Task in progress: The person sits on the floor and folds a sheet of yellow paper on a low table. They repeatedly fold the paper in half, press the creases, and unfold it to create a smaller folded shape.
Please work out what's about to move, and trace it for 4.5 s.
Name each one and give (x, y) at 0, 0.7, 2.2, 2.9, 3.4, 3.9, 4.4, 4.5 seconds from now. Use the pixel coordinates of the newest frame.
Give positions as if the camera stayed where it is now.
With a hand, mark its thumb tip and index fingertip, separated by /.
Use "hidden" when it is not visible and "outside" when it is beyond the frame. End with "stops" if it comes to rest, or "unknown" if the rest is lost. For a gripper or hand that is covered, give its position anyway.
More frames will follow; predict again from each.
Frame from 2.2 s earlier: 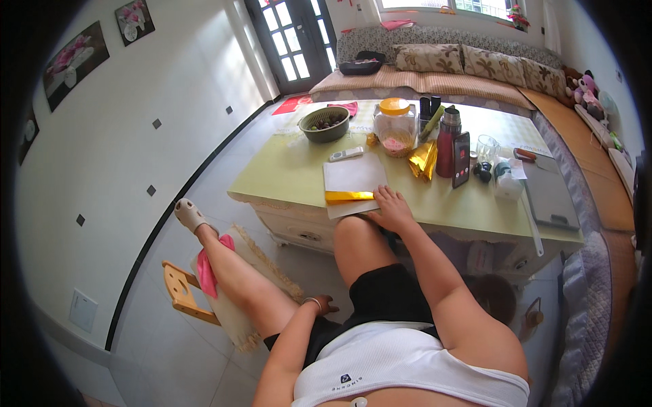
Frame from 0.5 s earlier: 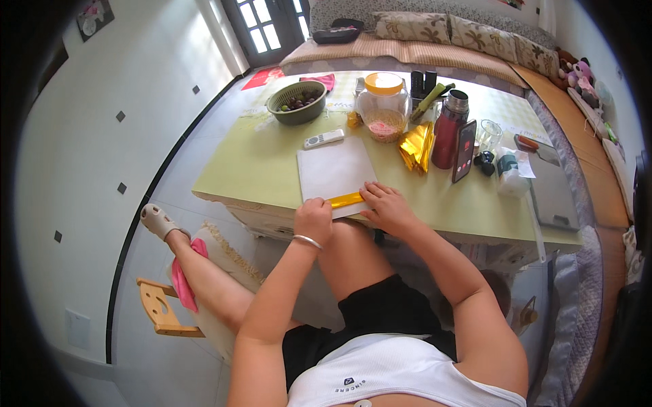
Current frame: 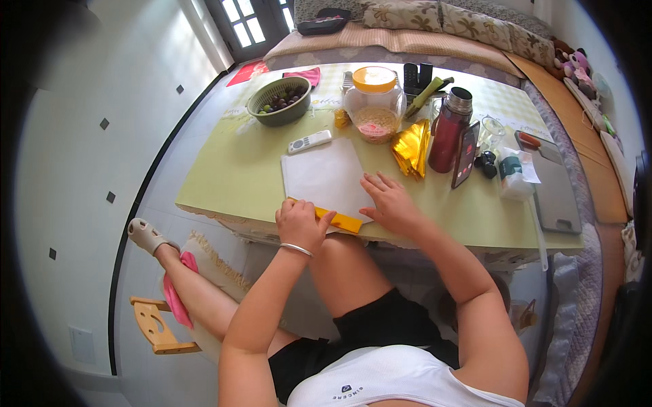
gold foil paper sheet: (334, 219) (334, 180) (334, 204) stops
white paper sheet: (331, 198) (349, 224) (333, 226) stops
left hand: (330, 212)/(313, 213) (321, 202)/(331, 184) (303, 209)/(297, 207) (351, 231)/(333, 197) (350, 231)/(334, 199) (353, 233)/(337, 200) (352, 234)/(336, 199) (351, 235)/(330, 198)
right hand: (360, 210)/(364, 186) (369, 252)/(362, 213) (355, 192)/(363, 189) (354, 187)/(362, 186) (355, 187)/(364, 187) (358, 185)/(358, 168) (339, 233)/(347, 190) (341, 233)/(348, 191)

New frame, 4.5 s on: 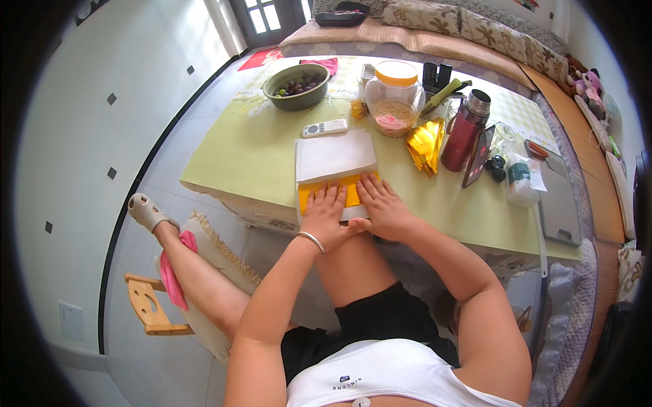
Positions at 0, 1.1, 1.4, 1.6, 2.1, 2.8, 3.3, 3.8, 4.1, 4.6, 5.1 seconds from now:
gold foil paper sheet: (339, 192) (338, 188) (332, 185) (336, 188) (334, 184) (327, 183) (328, 182) (329, 182) (331, 183) (331, 196) (334, 191)
left hand: (360, 224)/(342, 186) (328, 213)/(315, 180) (329, 206)/(331, 197) (336, 205)/(338, 200) (348, 205)/(343, 201) (343, 193)/(336, 198) (344, 192)/(335, 196) (345, 192)/(334, 197) (338, 196)/(329, 199) (308, 215)/(312, 209) (315, 204)/(316, 194)
right hand: (351, 222)/(361, 181) (342, 222)/(353, 184) (360, 211)/(363, 189) (367, 214)/(367, 202) (367, 196)/(367, 189) (351, 222)/(349, 185) (350, 230)/(352, 185) unknown

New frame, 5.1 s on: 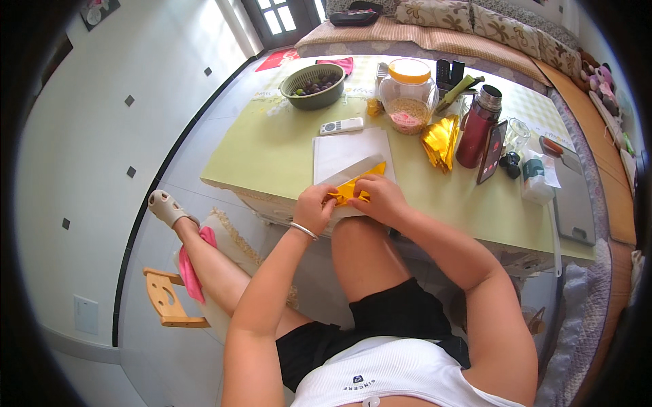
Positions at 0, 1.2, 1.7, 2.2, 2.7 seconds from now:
left hand: (333, 200)/(334, 190) (332, 191)/(322, 171) (331, 208)/(335, 193) (343, 195)/(341, 192) (342, 184)/(334, 169)
right hand: (354, 201)/(360, 199) (355, 199)/(348, 185) (355, 200)/(350, 185) (357, 194)/(352, 182) (369, 170)/(351, 155)

